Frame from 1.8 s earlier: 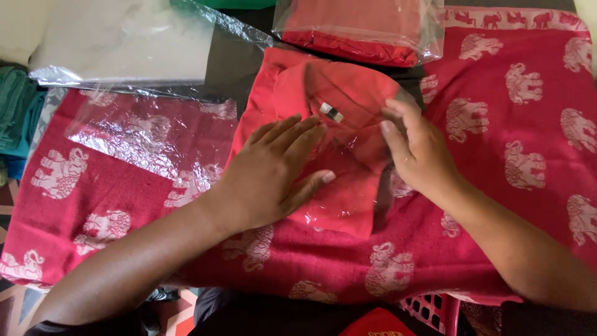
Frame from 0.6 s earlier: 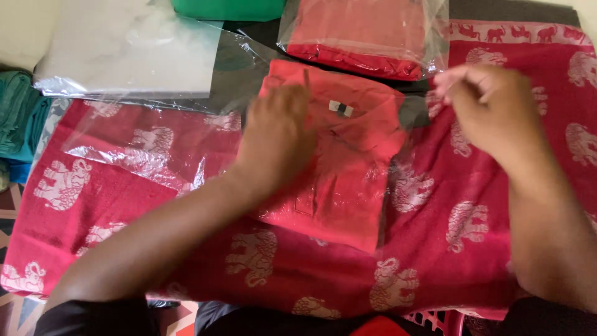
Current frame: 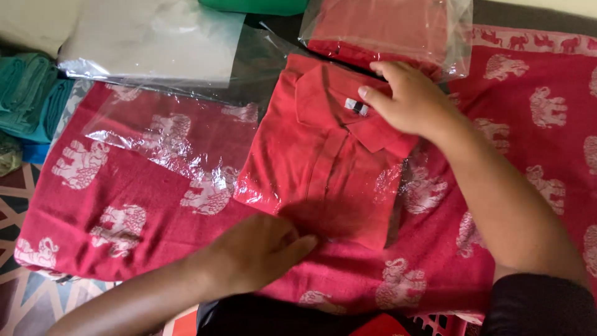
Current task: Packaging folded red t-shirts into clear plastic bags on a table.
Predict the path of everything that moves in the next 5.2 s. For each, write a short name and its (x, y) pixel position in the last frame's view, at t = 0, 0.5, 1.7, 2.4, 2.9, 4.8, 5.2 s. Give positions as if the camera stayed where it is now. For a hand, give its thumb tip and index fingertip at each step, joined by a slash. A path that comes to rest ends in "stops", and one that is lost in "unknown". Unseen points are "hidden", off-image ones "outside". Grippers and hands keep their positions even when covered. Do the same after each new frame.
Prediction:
red polo shirt in clear plastic bag: (326, 154) (318, 151) (356, 116) (370, 20) (321, 142) (388, 45) (357, 119)
left hand: (317, 242)/(292, 261) (285, 215)/(277, 209) (290, 167)/(288, 166) (279, 14)/(279, 46) (242, 291)/(221, 185) (158, 25)/(172, 37) (262, 268)/(268, 233)
right hand: (361, 90)/(369, 66) (370, 125)/(374, 97) (414, 179)/(413, 170) outside/(513, 9) (429, 282)/(415, 265) outside/(584, 43) (439, 250)/(425, 228)

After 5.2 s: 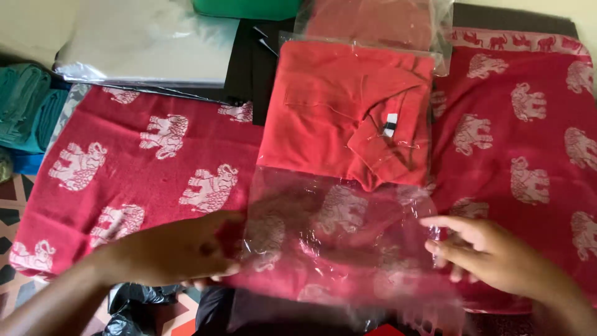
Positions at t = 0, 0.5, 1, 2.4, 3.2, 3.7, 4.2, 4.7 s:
left hand: (256, 266)/(263, 233) (349, 94)/(347, 47) (350, 103)/(345, 63) (275, 143)/(261, 121) (268, 153)/(250, 162) (264, 157)/(257, 167) (264, 158)/(253, 171) (262, 162)/(256, 167)
right hand: (431, 247)/(418, 227) (340, 110)/(363, 49) (338, 106)/(360, 59) (401, 157)/(428, 103) (409, 182)/(398, 167) (414, 176)/(403, 174) (409, 178)/(399, 178) (413, 183)/(404, 183)

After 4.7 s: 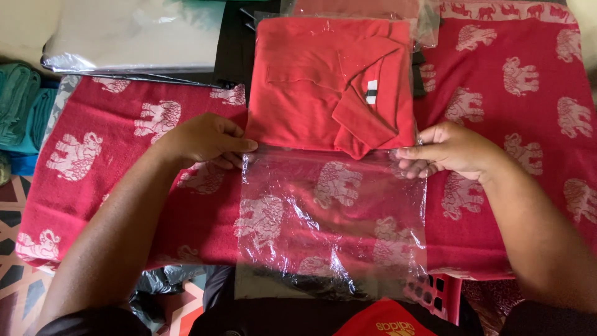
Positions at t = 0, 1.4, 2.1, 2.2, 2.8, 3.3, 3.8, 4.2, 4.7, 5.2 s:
left hand: (254, 147)/(249, 153) outside/(255, 21) (253, 111)/(247, 113) (252, 119)/(240, 119) (321, 62)/(308, 33) (332, 87)/(323, 35) (327, 111)/(321, 55) (328, 113)/(321, 56) stops
right hand: (406, 158)/(398, 158) outside/(400, 37) (398, 141)/(398, 143) (401, 150)/(404, 156) (351, 60)/(368, 25) (347, 80)/(350, 31) (333, 113)/(338, 56) (332, 111)/(336, 56) (332, 110)/(335, 60) (331, 111)/(334, 62)

